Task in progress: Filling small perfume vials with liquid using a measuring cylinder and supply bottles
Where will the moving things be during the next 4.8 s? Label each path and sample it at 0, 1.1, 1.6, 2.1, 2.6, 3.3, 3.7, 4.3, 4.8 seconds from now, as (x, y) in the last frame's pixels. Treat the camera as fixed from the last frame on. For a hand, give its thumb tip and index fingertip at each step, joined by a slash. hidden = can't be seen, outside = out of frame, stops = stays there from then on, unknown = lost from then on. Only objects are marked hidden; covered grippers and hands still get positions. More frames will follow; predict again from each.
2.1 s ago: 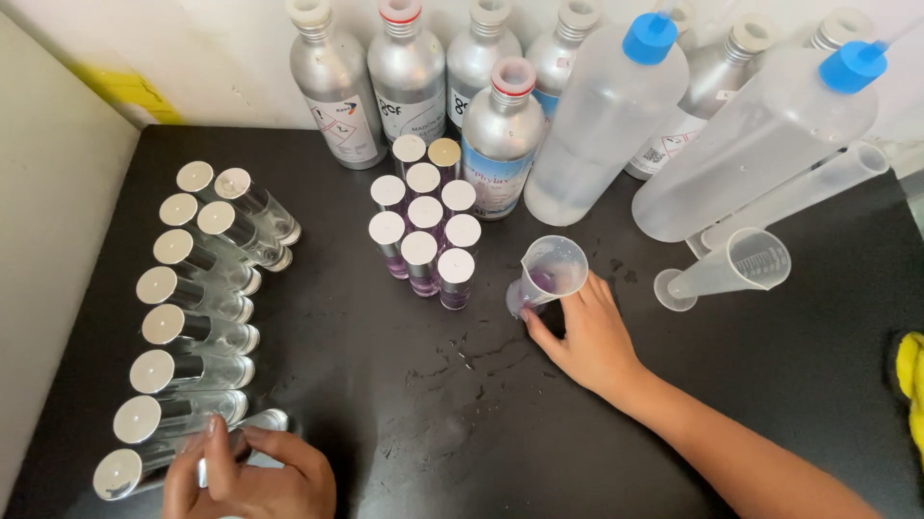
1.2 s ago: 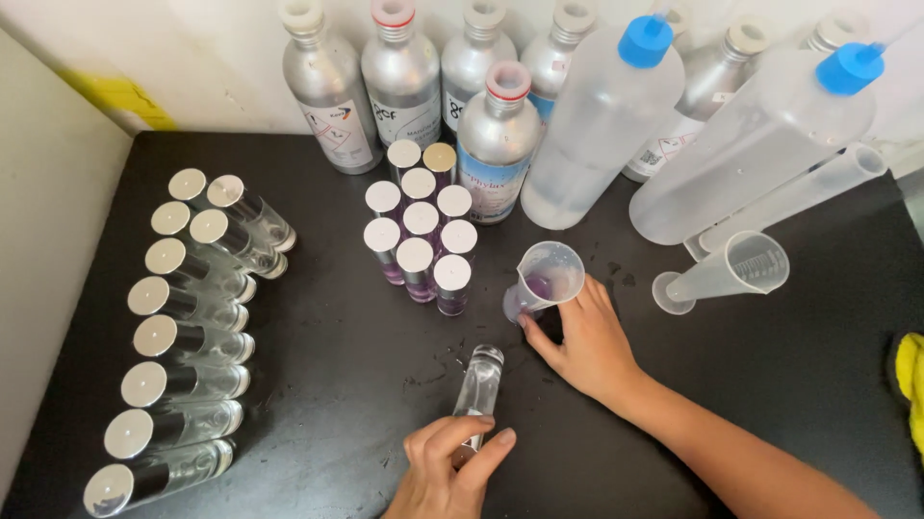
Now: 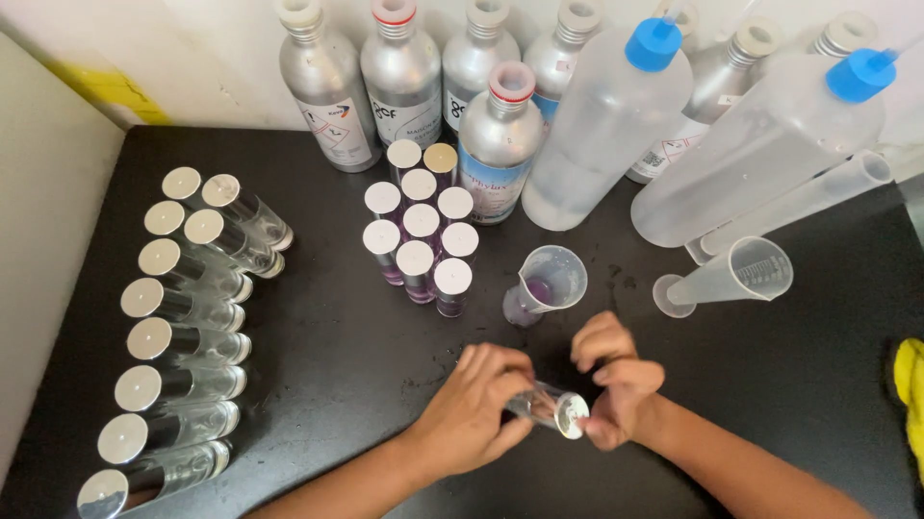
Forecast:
clear glass perfume vial: (520, 399) (508, 396) (506, 394) (508, 389) (488, 366) (497, 353) (501, 345) (504, 339) (504, 339)
silver spray cap with dip tube: (560, 412) (553, 381) (544, 381) (550, 375) (592, 336) (555, 352) stops
purple-tinted conical measuring cup: (543, 287) (543, 287) (543, 287) (543, 287) (543, 287) (543, 287) (543, 287) (551, 281) (582, 278)
left hand: (534, 419)/(530, 390) (523, 403)/(539, 364) (518, 390)/(521, 369) (518, 390)/(527, 379) (486, 371)/(500, 348) (504, 374)/(507, 340) (509, 366)/(503, 317) (503, 361)/(488, 323) (502, 363)/(485, 323)
right hand: (589, 419)/(608, 381) (542, 404)/(544, 366) (553, 423)/(555, 401) (538, 396)/(535, 369) (583, 348)/(588, 338) (561, 339)/(563, 333) (584, 305)/(601, 261) (538, 310)/(554, 267) (566, 302)/(574, 261)

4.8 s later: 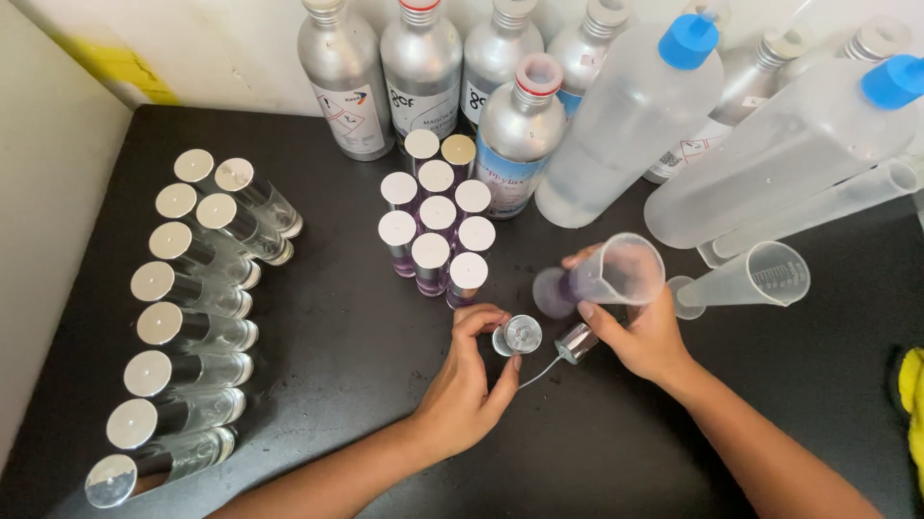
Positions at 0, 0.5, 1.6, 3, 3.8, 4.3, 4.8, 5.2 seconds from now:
purple-tinted conical measuring cup: (601, 278) (604, 279) (606, 288) (602, 293) (572, 279) (571, 279) (565, 287) (562, 287)
right hand: (582, 302)/(592, 260) (585, 305)/(584, 265) (597, 316)/(580, 272) (590, 320)/(582, 260) (556, 307)/(560, 262) (553, 303)/(568, 259) (558, 336)/(568, 262) (583, 331)/(571, 263)

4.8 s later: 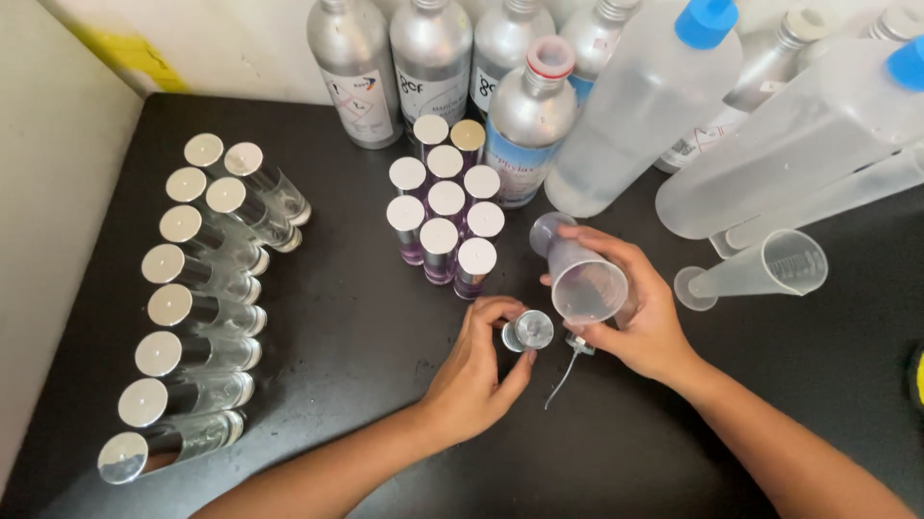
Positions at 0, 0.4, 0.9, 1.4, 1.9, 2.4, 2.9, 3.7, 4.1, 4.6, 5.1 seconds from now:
purple-tinted conical measuring cup: (576, 270) (574, 270) (566, 267) (574, 260) stops
right hand: (568, 321)/(579, 246) (593, 315)/(582, 247) (586, 313)/(574, 244) (590, 305)/(586, 235) (589, 307)/(587, 238) (588, 308)/(588, 237) (587, 310)/(589, 242) stops

